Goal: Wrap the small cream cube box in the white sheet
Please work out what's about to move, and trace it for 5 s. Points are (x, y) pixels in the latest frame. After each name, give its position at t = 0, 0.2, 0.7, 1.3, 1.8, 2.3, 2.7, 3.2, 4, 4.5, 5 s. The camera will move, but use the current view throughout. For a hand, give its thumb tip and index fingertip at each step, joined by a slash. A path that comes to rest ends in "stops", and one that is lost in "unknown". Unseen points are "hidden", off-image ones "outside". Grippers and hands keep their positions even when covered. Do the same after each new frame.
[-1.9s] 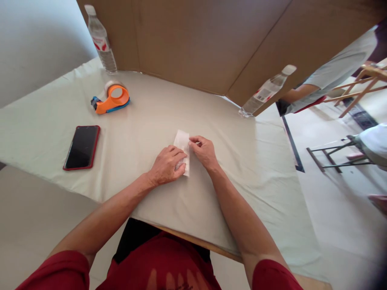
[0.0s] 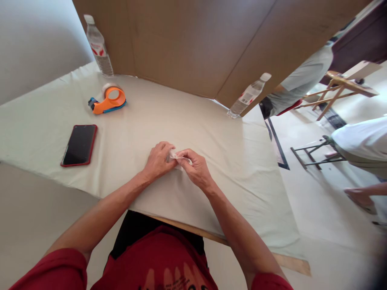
left hand: (175, 158)/(174, 149) (174, 160)/(175, 155) (174, 161)/(177, 155) (175, 164)/(180, 154) (176, 155)/(174, 157) (173, 158)/(171, 152) (173, 155)/(169, 153) (174, 160)/(171, 155) (174, 162)/(171, 157) (173, 162)/(173, 156) (174, 164)/(174, 159)
right hand: (178, 158)/(176, 158) (178, 161)/(176, 163) (177, 165)/(175, 165) (177, 164)/(175, 165) (171, 167)/(174, 144) (171, 161)/(176, 142) (182, 150)/(186, 143) (177, 158)/(175, 151) (182, 155)/(179, 149) (182, 155)/(178, 154) (180, 157)/(173, 153)

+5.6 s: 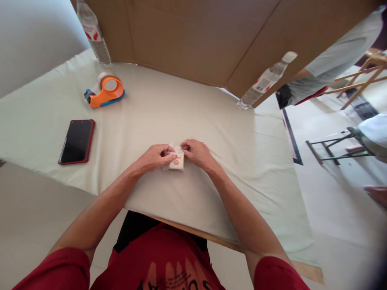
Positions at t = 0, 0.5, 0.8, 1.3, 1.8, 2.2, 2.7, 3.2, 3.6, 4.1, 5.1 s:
white wrapping sheet: (176, 155) (175, 156) (175, 157) (175, 154) (175, 154) (176, 154) (174, 157) (175, 161) (176, 159) (176, 161) (174, 164)
left hand: (175, 157)/(175, 157) (175, 155)/(174, 155) (174, 155)/(173, 154) (176, 158)/(169, 137) (176, 158)/(174, 144) (177, 160)/(175, 144) (177, 158)/(175, 145) (178, 160)/(181, 155) (178, 160)/(180, 152) (177, 160)/(180, 154) (177, 159)/(176, 157)
right hand: (184, 151)/(180, 148) (180, 148)/(181, 149) (177, 149)/(175, 145) (176, 162)/(175, 145) (176, 160)/(175, 147) (176, 160)/(176, 148) (176, 154)/(175, 150) (176, 149)/(174, 156) (182, 147)/(180, 144) (178, 149)/(179, 153) (175, 160)/(176, 158)

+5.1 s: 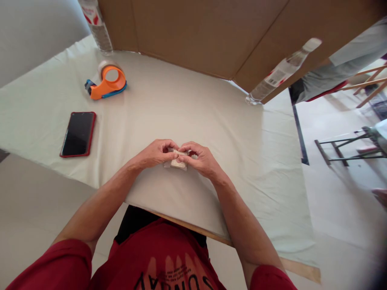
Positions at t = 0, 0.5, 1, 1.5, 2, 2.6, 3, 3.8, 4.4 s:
left hand: (180, 156)/(179, 154) (179, 155)/(178, 153) (179, 154)/(178, 152) (178, 154)/(178, 149) (176, 153)/(177, 149) (175, 153)/(176, 148) (175, 154)/(176, 149) (169, 147)/(170, 144) (173, 151)/(171, 148)
right hand: (178, 157)/(178, 155) (178, 155)/(178, 154) (177, 155)/(178, 153) (178, 155)/(179, 147) (178, 160)/(179, 151) (177, 159)/(178, 149) (177, 159)/(178, 153) (192, 142)/(190, 140) (179, 142)/(178, 138)

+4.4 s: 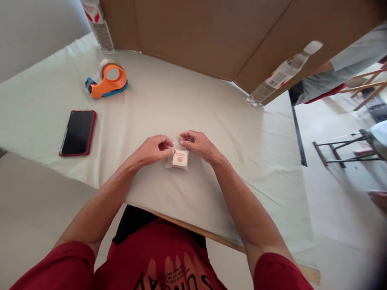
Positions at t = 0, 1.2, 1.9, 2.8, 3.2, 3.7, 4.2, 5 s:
right hand: (180, 142)/(178, 138) (180, 143)/(181, 145) (179, 147)/(179, 149) (179, 162)/(170, 149) (179, 160)/(173, 151) stops

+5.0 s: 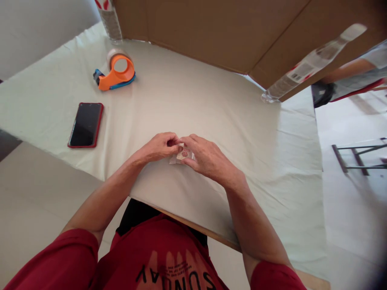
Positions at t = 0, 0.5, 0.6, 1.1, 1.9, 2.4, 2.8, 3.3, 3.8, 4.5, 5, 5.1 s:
white wrapping sheet: (181, 155) (181, 155) (181, 155) (183, 153) (182, 153) (182, 154) (183, 156) (183, 156) (183, 156) (185, 155) (190, 147) (191, 146)
left hand: (179, 148)/(174, 149) (180, 148)/(176, 149) (180, 148)/(175, 149) (180, 148)/(176, 149) (179, 149)/(176, 149) (179, 148)/(176, 148) (171, 135)/(171, 136) (169, 136)/(171, 136) (180, 146)/(178, 140) (183, 157)/(188, 141) (187, 157)/(186, 131) (187, 157)/(186, 130)
right hand: (185, 157)/(179, 148) (185, 157)/(178, 149) (185, 157)/(179, 149) (184, 157)/(180, 145) (185, 157)/(180, 147) (183, 158)/(179, 147) (197, 150)/(192, 140) (196, 145)/(190, 146) (189, 145)/(185, 149) (190, 140)/(188, 146) (200, 128)/(197, 133) (203, 126)/(200, 130)

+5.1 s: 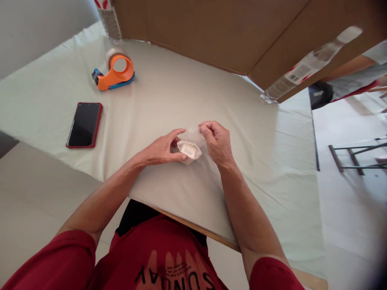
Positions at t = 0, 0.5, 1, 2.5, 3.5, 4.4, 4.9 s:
white wrapping sheet: (190, 147) (188, 152) (181, 147) (187, 127) (180, 144) (181, 136) (181, 128)
small cream cube box: (189, 152) (175, 169) (176, 162) (180, 141) (180, 143) (222, 133) (229, 141)
left hand: (186, 157)/(186, 130) (187, 144)/(186, 147) (178, 135)/(175, 138) (160, 123)/(157, 122) (166, 134)/(167, 133) (184, 156)/(182, 133) (180, 152)/(180, 133)
right hand: (202, 127)/(200, 131) (208, 123)/(204, 126) (179, 141)/(192, 148) (211, 126)/(208, 127) (185, 154)/(188, 161) (219, 139)/(220, 125) (178, 150)/(169, 141)

